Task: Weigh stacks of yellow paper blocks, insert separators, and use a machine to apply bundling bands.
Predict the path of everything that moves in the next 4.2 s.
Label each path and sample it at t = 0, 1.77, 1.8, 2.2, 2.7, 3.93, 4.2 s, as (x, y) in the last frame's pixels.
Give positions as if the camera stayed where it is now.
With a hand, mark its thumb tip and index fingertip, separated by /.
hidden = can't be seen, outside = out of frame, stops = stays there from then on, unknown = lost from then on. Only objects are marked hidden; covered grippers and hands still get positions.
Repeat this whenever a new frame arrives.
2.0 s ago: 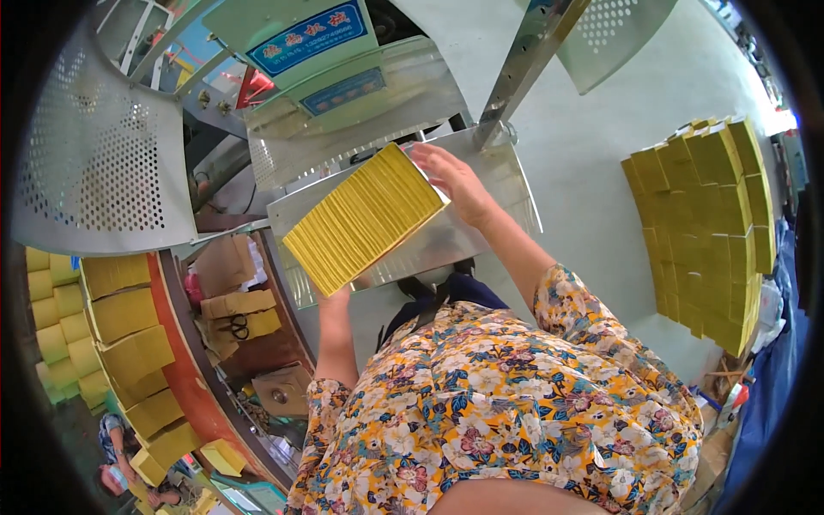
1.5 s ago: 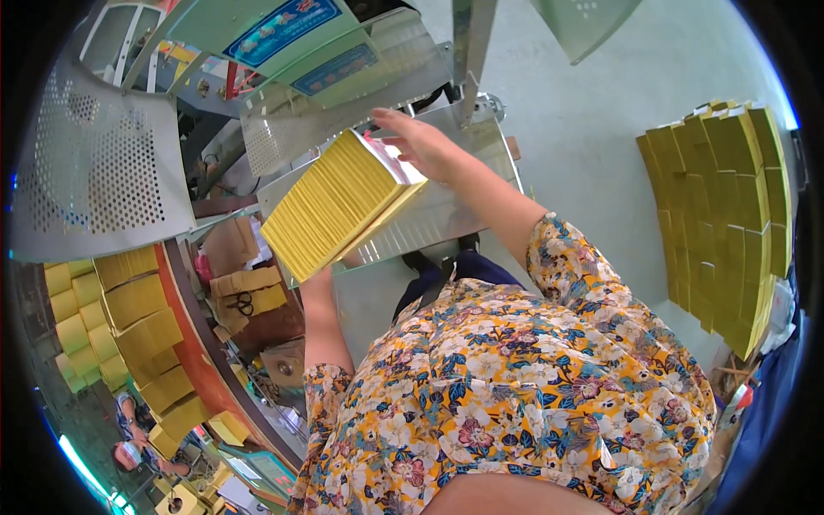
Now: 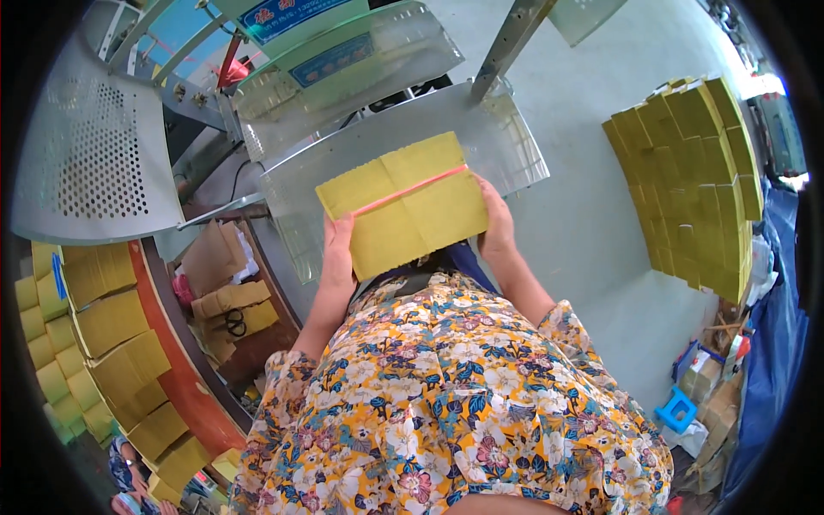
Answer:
yellow paper bundle with red band: (402, 206) (388, 215) (389, 215) (400, 209) (410, 202) stops
right hand: (485, 186)/(465, 175) (464, 213)/(462, 209) (463, 210)/(461, 206) (461, 180)/(455, 177) (475, 155)/(466, 166) (472, 165)/(463, 171) (478, 169)/(472, 165)

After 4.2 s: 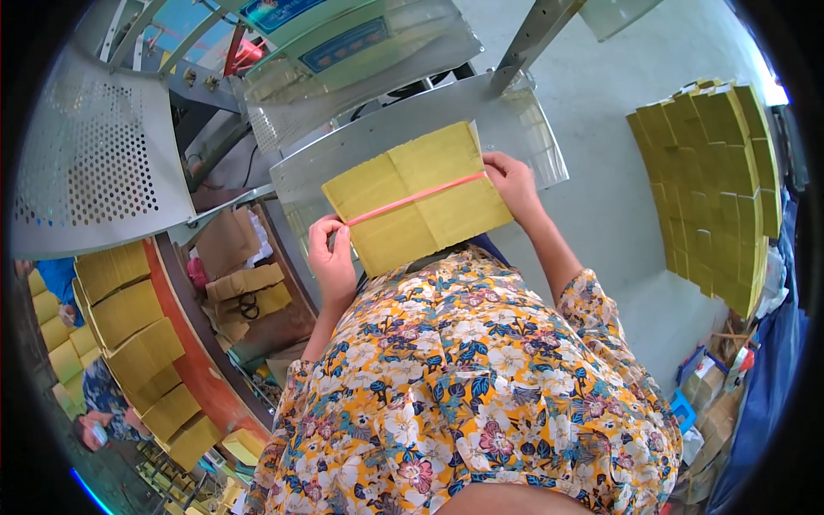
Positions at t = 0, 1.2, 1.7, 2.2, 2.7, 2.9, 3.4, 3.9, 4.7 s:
yellow paper bundle with red band: (416, 198) (411, 197) (412, 192) (396, 230) (403, 210) (403, 211) (398, 224) (408, 204) (493, 262)
left hand: (342, 230)/(342, 229) (324, 218)/(350, 205) (327, 216)/(360, 201) (353, 207)/(380, 197) (352, 199)/(383, 187) (355, 203)/(378, 194) (361, 214)/(384, 207) (335, 222)/(348, 211) (414, 217)/(434, 213)
right hand: (484, 167)/(478, 162) (472, 166)/(468, 158) (476, 173)/(474, 167) (484, 166)/(492, 168) (487, 155)/(489, 157) (488, 154)/(486, 157) (483, 162)/(482, 170) (483, 161)/(476, 159) (525, 231)/(518, 224)

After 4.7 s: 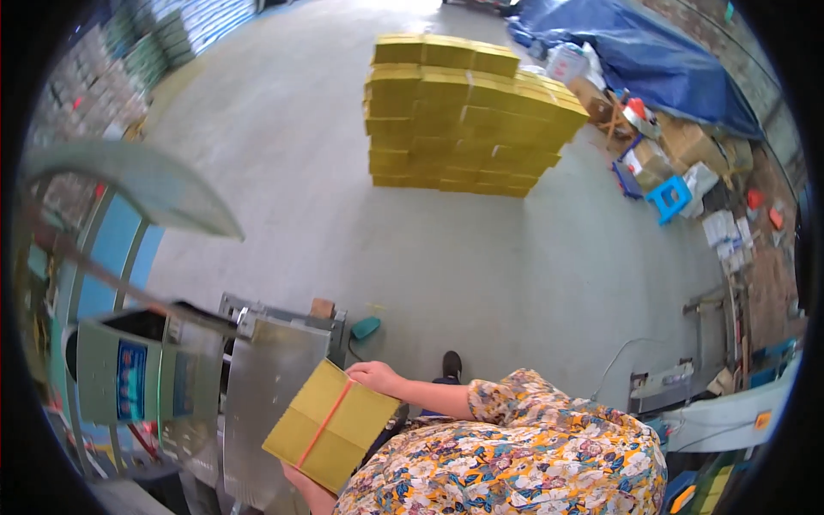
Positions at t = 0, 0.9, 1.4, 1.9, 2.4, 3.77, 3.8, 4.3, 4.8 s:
yellow paper bundle with red band: (331, 425) (542, 188) (581, 112) (579, 44) (557, 40) (550, 42) (550, 42) hidden hidden
left hand: (282, 444)/(292, 430) (478, 192)/(486, 197) (531, 118)/(535, 134) (537, 63)/(533, 73) (529, 59)/(516, 54) (541, 108)/(532, 93) (542, 115)/(533, 101) (533, 233)/(521, 246) (532, 317)/(520, 338)
right hand: (351, 375)/(348, 373) (529, 234)/(521, 234) (576, 173)/(569, 170) (575, 93)/(568, 93) (547, 81)/(542, 84) (547, 90)/(541, 90) (557, 93)/(550, 91) (511, 160)/(507, 161) (462, 270)/(463, 277)

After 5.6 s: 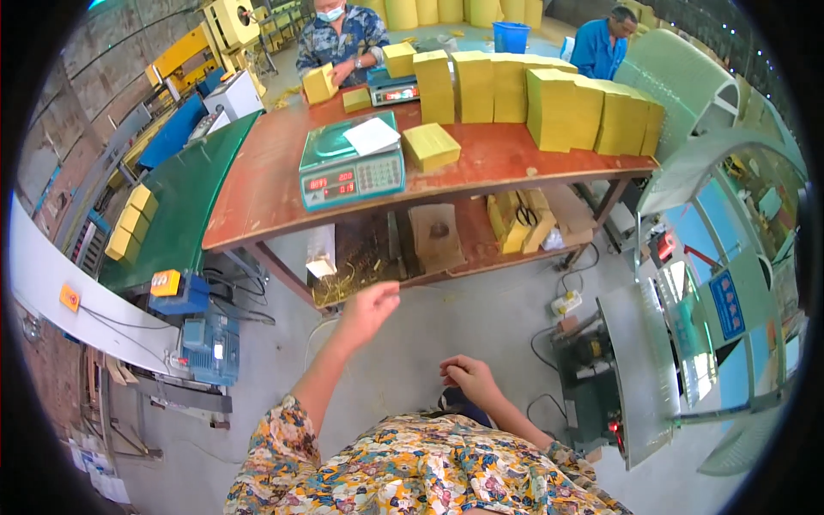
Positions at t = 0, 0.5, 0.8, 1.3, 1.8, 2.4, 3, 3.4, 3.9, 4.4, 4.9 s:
white separator sheet: (371, 136) (371, 136) (373, 137) (373, 135) (356, 124) (357, 123) (356, 131) (363, 123) (400, 106) (537, 63) (540, 83)
white separator sheet: hidden hidden hidden hidden (367, 125) (368, 126) (374, 134) (368, 123) (418, 99) (528, 166) (530, 160)
left hand: (395, 301)/(394, 287) (369, 136)/(372, 142) (369, 135)/(371, 140) (368, 135)/(370, 141) (360, 128)/(367, 135) (362, 127)/(368, 133) (369, 136)/(371, 140) (369, 130)/(371, 137) (394, 108)/(396, 106) (523, 51)/(517, 44) (531, 74)/(522, 63)
right hand: (450, 367)/(441, 366) (430, 164)/(425, 165) (403, 141)/(402, 144) (399, 140)/(396, 138) (382, 137)/(374, 132) (384, 136)/(377, 131) (380, 128)/(385, 131) (379, 135)/(383, 135) (431, 108)/(436, 107) (541, 167)/(542, 161) (540, 162)/(541, 160)

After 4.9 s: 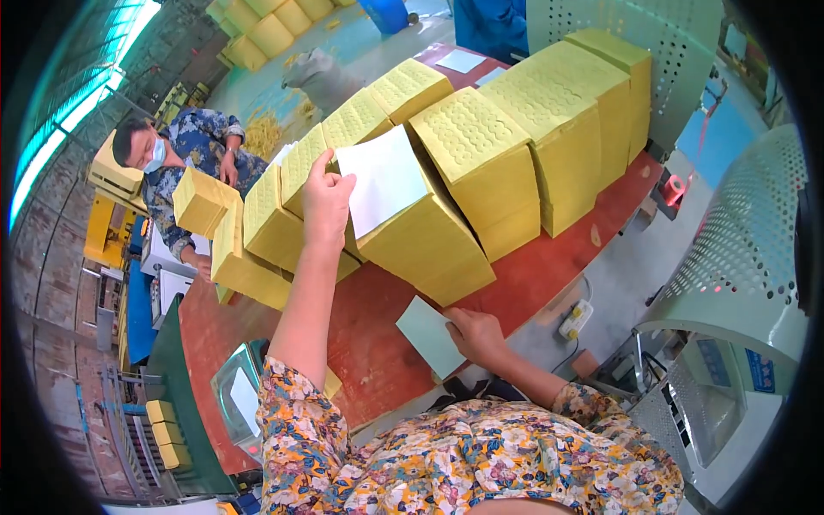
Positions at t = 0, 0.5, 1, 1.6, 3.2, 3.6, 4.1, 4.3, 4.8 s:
tall unbanded yellow paper stack: (415, 225) (415, 225) (418, 227) (422, 345) (571, 402) (559, 395) (558, 401) (549, 390) (543, 382)
white separator sheet: (382, 178) (381, 183) (393, 179) (388, 336) hidden hidden hidden hidden hidden
white separator sheet: (431, 336) (430, 345) (493, 300) (503, 386) (591, 469) (600, 448) (600, 448) (598, 443) (584, 445)
left hand: (354, 180)/(333, 154) (351, 193)/(347, 174) (383, 156)/(383, 146) (385, 316)/(396, 290) (538, 355)/(554, 327) (515, 337)/(530, 320) (513, 341)/(528, 331) (503, 344)/(517, 325) (497, 343)/(513, 322)
right hand: (450, 325)/(449, 318) (451, 333)/(451, 328) (501, 283)/(499, 284) (503, 369)/(502, 370) (597, 462)/(599, 455) (601, 447)/(599, 439) (603, 432)/(611, 417) (600, 434)/(607, 418) (599, 438)/(597, 417)

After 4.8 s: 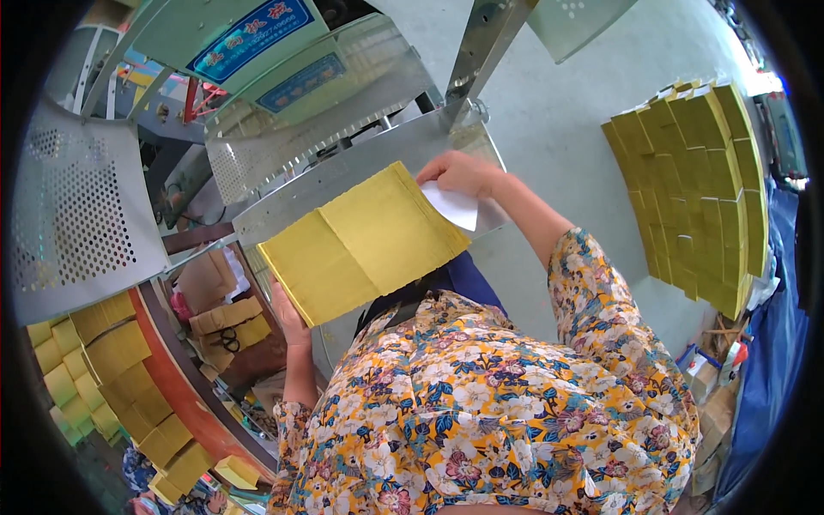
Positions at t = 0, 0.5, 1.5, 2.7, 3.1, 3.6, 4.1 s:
white separator sheet: (451, 206) (440, 195) (420, 165) (441, 168) (429, 174) hidden hidden
left hand: (292, 291)/(276, 271) (276, 285)/(288, 264) (282, 281)/(290, 259) (283, 281)/(296, 265) (282, 282)/(294, 265) (274, 282)/(292, 267) (294, 275)/(312, 271)
right hand: (445, 187)/(417, 187) (429, 191)/(419, 189) (429, 184)/(422, 184) (447, 179)/(446, 175) (438, 191)/(440, 198) (433, 185)/(429, 193) (437, 187)/(426, 190)

